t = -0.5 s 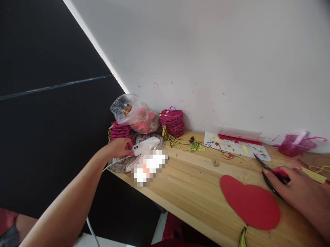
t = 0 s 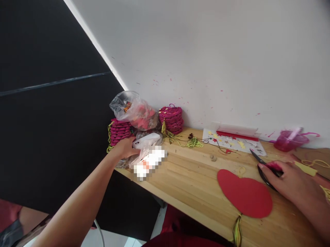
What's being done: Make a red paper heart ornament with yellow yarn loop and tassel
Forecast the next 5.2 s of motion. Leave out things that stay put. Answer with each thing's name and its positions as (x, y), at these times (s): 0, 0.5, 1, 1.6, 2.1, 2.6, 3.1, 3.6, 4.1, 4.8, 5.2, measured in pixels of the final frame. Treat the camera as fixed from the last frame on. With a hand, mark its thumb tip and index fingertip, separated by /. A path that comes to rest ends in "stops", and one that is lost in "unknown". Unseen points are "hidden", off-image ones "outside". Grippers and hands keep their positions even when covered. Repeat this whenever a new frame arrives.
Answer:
white power bank: (146, 141) (147, 140) (150, 157) (152, 151) (148, 140) (150, 147) (151, 143) stops
smartphone with lit screen: (149, 162) (149, 162) (149, 162) (149, 162) (149, 162) (149, 162) (149, 162) (149, 162) (151, 161) (152, 163) (157, 164)
left hand: (138, 151)/(136, 141) (140, 148)/(136, 145) (146, 172)/(138, 155) (150, 161)/(142, 156) (148, 148)/(140, 145) (148, 156)/(139, 149) (149, 150)/(140, 142) (151, 153)/(142, 145) (147, 168)/(140, 160) (149, 174)/(144, 157) (156, 168)/(148, 152)

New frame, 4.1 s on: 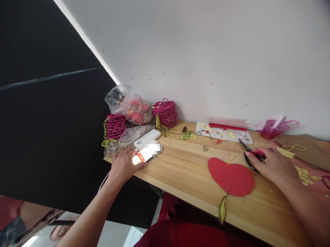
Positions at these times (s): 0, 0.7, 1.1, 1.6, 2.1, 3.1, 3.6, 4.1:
smartphone with lit screen: (146, 154) (148, 156) (153, 157) stops
clear plastic bag of seed shells: (125, 140) (125, 140) (125, 140) (125, 140) (128, 140) (126, 143) (136, 135) (141, 140)
left hand: (143, 160)/(136, 154) (145, 166)/(140, 150) (152, 160)/(143, 146) (145, 148)/(141, 138) (135, 138)/(131, 132) (149, 117)/(148, 122) (135, 122)/(137, 128) (147, 131)/(146, 127)

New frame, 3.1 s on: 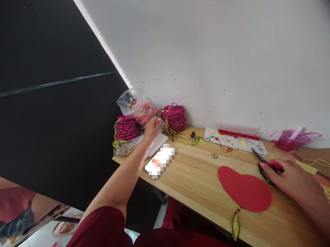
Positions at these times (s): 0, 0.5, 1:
clear plastic bag of seed shells: (135, 144) (145, 137) (149, 142)
left hand: (159, 120)/(158, 125) (144, 124)/(146, 130) (155, 133)/(154, 130)

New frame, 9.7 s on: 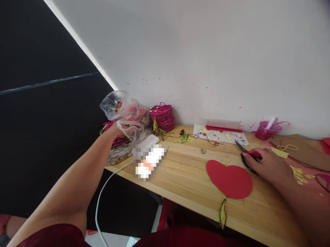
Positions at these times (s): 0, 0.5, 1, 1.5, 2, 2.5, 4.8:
handful of seed shells: hidden (114, 126) (114, 112) (188, 145) (187, 159) stops

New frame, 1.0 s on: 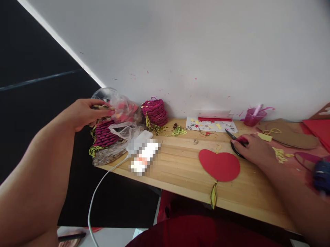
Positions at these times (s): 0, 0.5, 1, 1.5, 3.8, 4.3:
handful of seed shells: (102, 109) (181, 137) (181, 150) stops
left hand: (115, 111)/(109, 109) (185, 141)/(186, 138) (187, 138)/(186, 135) (180, 132)/(183, 134) (128, 138)/(129, 137) (110, 158)/(118, 149)

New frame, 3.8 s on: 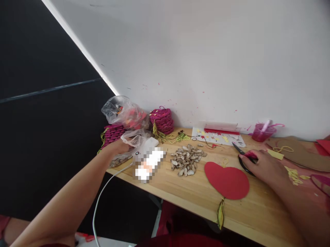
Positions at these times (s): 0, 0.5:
left hand: (135, 144)/(136, 143) (115, 162)/(124, 154)

